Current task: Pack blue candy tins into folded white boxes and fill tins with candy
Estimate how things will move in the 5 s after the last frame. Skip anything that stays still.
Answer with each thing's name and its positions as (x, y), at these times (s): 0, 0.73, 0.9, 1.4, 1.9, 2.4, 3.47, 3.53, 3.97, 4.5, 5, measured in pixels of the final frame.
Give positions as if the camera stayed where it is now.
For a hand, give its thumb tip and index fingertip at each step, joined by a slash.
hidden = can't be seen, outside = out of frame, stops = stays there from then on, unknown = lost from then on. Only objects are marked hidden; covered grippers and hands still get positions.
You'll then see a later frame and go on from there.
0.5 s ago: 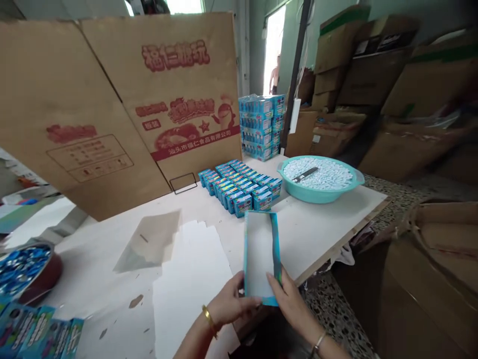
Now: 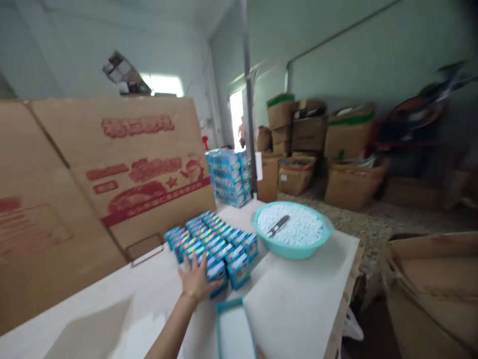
blue display box with white interior: outside outside outside (235, 358) (229, 342) outside outside outside outside stops
bunch of three blue candy tins: (207, 269) (207, 288) (231, 328) (226, 317) stops
bunch of three blue candy tins: hidden hidden hidden (202, 249) (203, 249) (183, 351) outside outside outside stops
left hand: (222, 280)/(207, 252) (214, 308)/(193, 258) outside/(218, 284) (226, 283)/(215, 246) (209, 266)/(205, 239) outside/(173, 291) outside/(245, 342) outside/(227, 334) outside outside outside

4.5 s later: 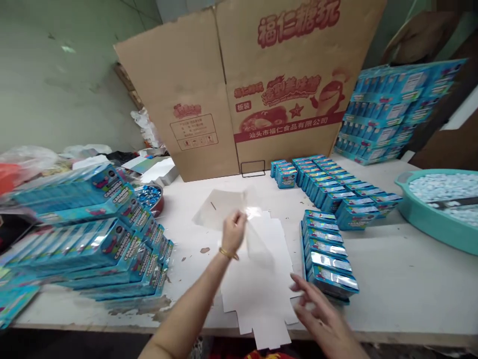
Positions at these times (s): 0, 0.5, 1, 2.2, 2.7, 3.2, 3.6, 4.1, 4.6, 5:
blue display box with white interior: (326, 262) (326, 262) (326, 262) (329, 249) (296, 260) (201, 345) (232, 341) (244, 333) (238, 308) (236, 309)
bunch of three blue candy tins: (322, 227) (322, 227) (322, 227) (326, 219) (294, 223) (205, 293) (246, 297) (257, 295) (249, 272) (247, 273)
bunch of three blue candy tins: (330, 266) (330, 266) (330, 266) (335, 254) (294, 272) outside outside outside (226, 324) (226, 326)
clear plastic bag: (250, 234) (309, 282) (351, 320) (411, 270) (353, 260) (260, 256) (266, 255) (270, 249) (264, 240) (263, 239)
left hand: (242, 214)/(240, 224) (311, 291)/(299, 292) (348, 290)/(341, 306) (326, 219)/(323, 224) (285, 239)/(289, 241) (189, 323)/(196, 313) (226, 318)/(234, 289) (240, 312)/(241, 281) (233, 281)/(237, 278) (241, 249)/(243, 248)
right hand: (290, 295)/(285, 275) (313, 279)/(315, 298) (354, 317)/(368, 339) (347, 263)/(331, 255) (337, 270)/(319, 252) (270, 289)/(259, 277) (265, 276)/(259, 278) (267, 268)/(264, 270) (269, 261)/(262, 260) (280, 268)/(275, 271)

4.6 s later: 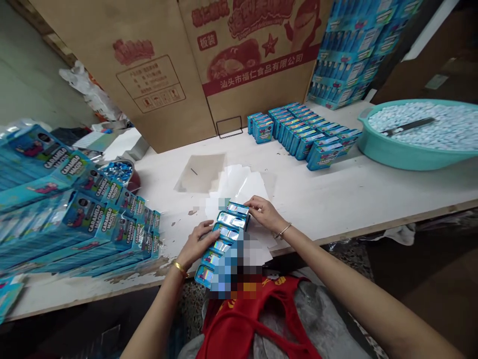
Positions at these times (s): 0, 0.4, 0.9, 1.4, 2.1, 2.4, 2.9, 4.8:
blue display box with white interior: (226, 250) (224, 251) (224, 251) (224, 251) (224, 251) (224, 251) (224, 251) (218, 264)
bunch of three blue candy tins: (232, 220) (230, 222) (230, 222) (230, 222) (230, 222) (230, 222) (230, 222) (207, 235)
bunch of three blue candy tins: (216, 262) (216, 264) (216, 264) (216, 264) (216, 264) (216, 264) (216, 264) (221, 278)
clear plastic bag: (243, 191) (241, 191) (239, 188) (239, 187) (236, 191) (237, 194) (234, 199) (214, 246)
left hand: (218, 230)/(222, 228) (222, 205)/(225, 204) (221, 201)/(217, 210) (221, 203)/(218, 213) (217, 213)/(217, 217) (219, 211)/(218, 217) (214, 216)/(213, 223) (211, 265)/(214, 271)
right hand: (249, 208)/(243, 209) (258, 211)/(254, 215) (251, 208)/(252, 215) (249, 213)/(250, 219) (248, 221)/(251, 228) (251, 221)/(254, 226) (249, 226)/(251, 233) (243, 256)/(248, 262)

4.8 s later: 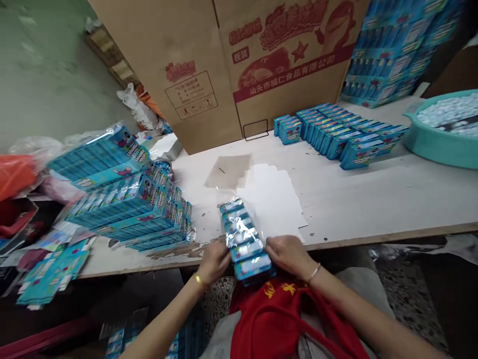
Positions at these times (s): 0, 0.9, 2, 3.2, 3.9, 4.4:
blue display box with white interior: (246, 246) (268, 226) (278, 247) (303, 202) (313, 215) (176, 231)
bunch of three blue candy tins: (237, 218) (262, 196) (273, 213) (283, 187) (287, 199) (111, 225)
bunch of three blue candy tins: (249, 255) (273, 234) (282, 257) (324, 194) (333, 205) (198, 200)
clear plastic bag: (242, 230) (265, 211) (277, 237) (303, 194) (313, 206) (168, 212)
left hand: (239, 246)/(241, 253) (221, 174)/(220, 180) (278, 272)/(271, 250) (266, 187)/(258, 194) (269, 186)/(260, 198) (65, 184)/(64, 205)
right hand: (270, 241)/(274, 249) (289, 225)/(294, 237) (289, 276)/(283, 244) (347, 205)/(351, 214) (366, 207)/(364, 214) unknown

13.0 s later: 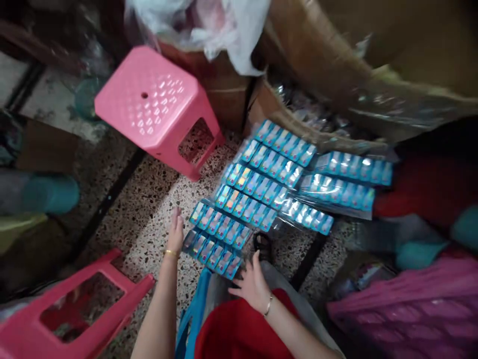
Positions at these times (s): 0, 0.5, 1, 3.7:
left hand: (179, 219)/(178, 210) (193, 207)/(182, 198) outside unknown
right hand: (262, 253)/(244, 253) (258, 257)/(247, 249) outside unknown

